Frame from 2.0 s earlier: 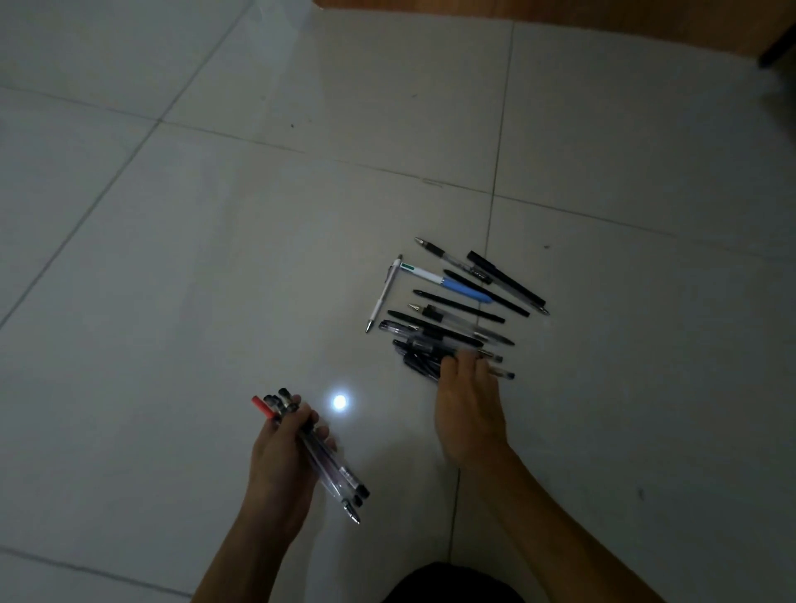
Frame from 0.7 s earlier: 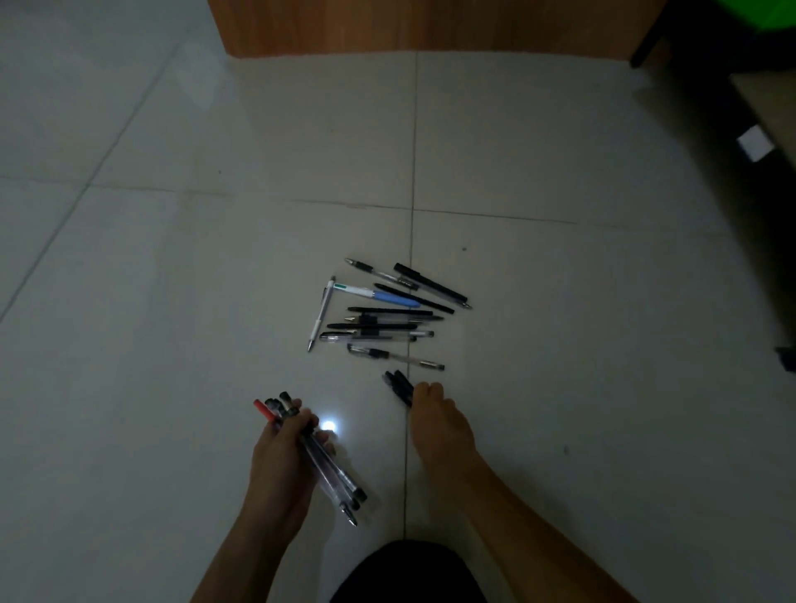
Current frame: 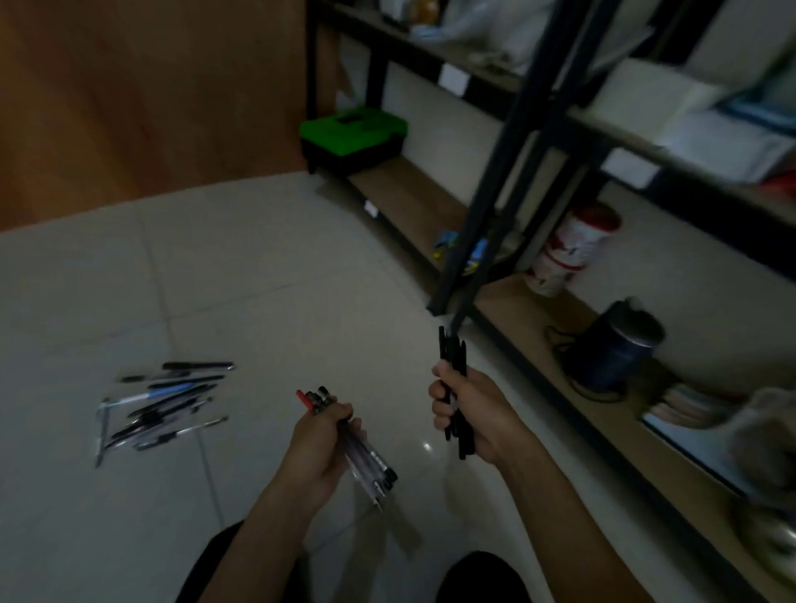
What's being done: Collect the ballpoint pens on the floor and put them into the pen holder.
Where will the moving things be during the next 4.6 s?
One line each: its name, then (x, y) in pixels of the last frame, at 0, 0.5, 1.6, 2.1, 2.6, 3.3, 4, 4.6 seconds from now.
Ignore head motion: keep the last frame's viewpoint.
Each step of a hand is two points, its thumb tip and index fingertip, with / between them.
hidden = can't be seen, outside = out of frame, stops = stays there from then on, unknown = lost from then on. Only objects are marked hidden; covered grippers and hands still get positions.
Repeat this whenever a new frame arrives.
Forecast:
bunch of clear pens with one red-capped pen: (350, 444) (716, 382) outside outside outside outside outside outside
bunch of black pens: (455, 392) outside outside outside outside outside outside outside
left hand: (350, 411)/(345, 409) (683, 334)/(699, 335) outside outside outside outside outside outside
right hand: (435, 363)/(434, 377) outside outside outside outside outside outside outside

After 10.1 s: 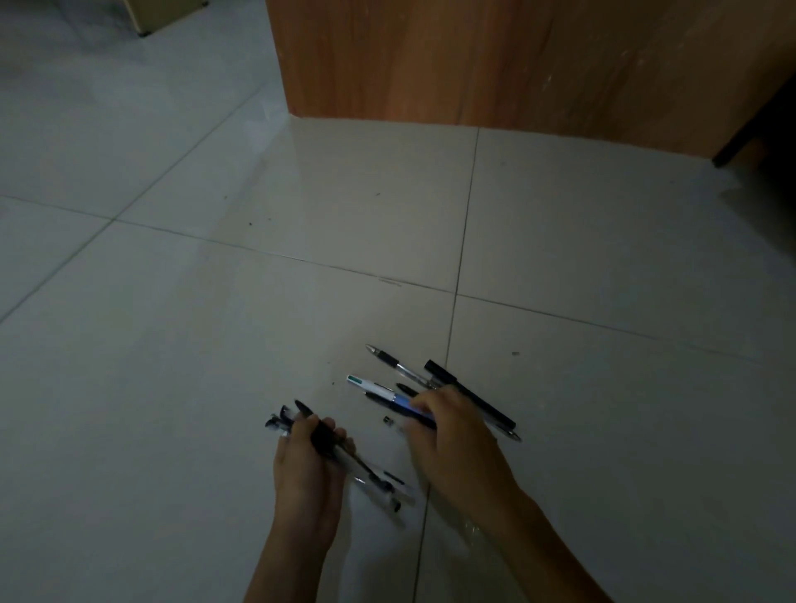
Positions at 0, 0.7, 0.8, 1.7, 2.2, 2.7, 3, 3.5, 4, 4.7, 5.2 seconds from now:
bunch of white, clear and black pens: (338, 453) (346, 462) (347, 462) (362, 464) (394, 470) outside outside hidden hidden hidden hidden
bunch of blue-white and dark pens: (400, 402) (417, 415) (419, 415) (419, 460) (450, 476) outside hidden hidden hidden hidden hidden
left hand: (315, 415)/(320, 416) (335, 417)/(330, 419) (333, 419)/(333, 420) (358, 414)/(355, 397) (403, 420)/(400, 405) (515, 526)/(527, 564) unknown
right hand: (403, 411)/(400, 403) (423, 503)/(433, 471) (422, 470)/(435, 448) (424, 484)/(436, 478) (450, 499)/(456, 490) outside unknown

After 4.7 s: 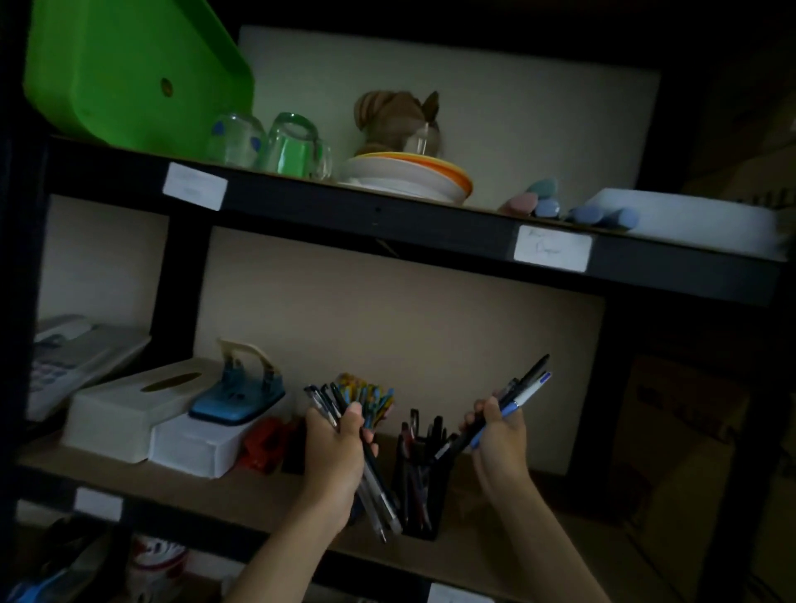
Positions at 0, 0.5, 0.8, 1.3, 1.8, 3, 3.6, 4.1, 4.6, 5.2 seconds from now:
bunch of white, clear and black pens: (361, 460) (391, 424) (391, 407) (403, 390) (420, 423) (412, 456) stops
bunch of blue-white and dark pens: (500, 408) (471, 399) (442, 457) (436, 470) stops
left hand: (351, 400)/(349, 405) (379, 373)/(375, 376) (384, 361)/(376, 366) (410, 360)/(400, 359) (430, 392)/(421, 346) (414, 434)/(417, 393) outside unknown
right hand: (491, 398)/(487, 398) (453, 399)/(453, 404) (440, 407)/(457, 383) (460, 405)/(460, 392) (454, 407)/(454, 391) (417, 477)/(453, 412) outside unknown

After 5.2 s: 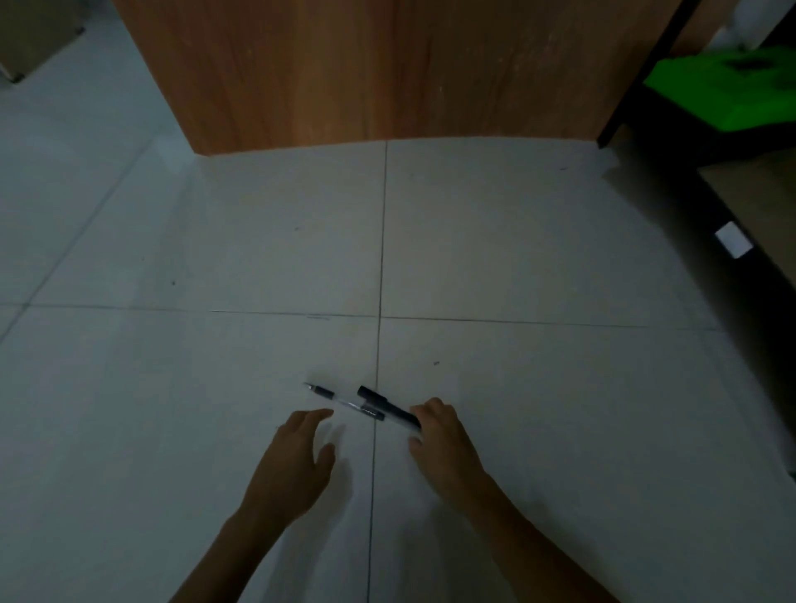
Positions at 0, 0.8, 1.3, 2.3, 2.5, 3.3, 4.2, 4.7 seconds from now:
pair of black and clear pens: (377, 407) (354, 404) (437, 480) hidden hidden hidden hidden hidden
left hand: (335, 442)/(328, 409) (312, 434)/(307, 400) (361, 493)/(357, 447) unknown
right hand: (410, 435)/(409, 418) (360, 451)/(364, 438) (431, 485)/(430, 475) unknown

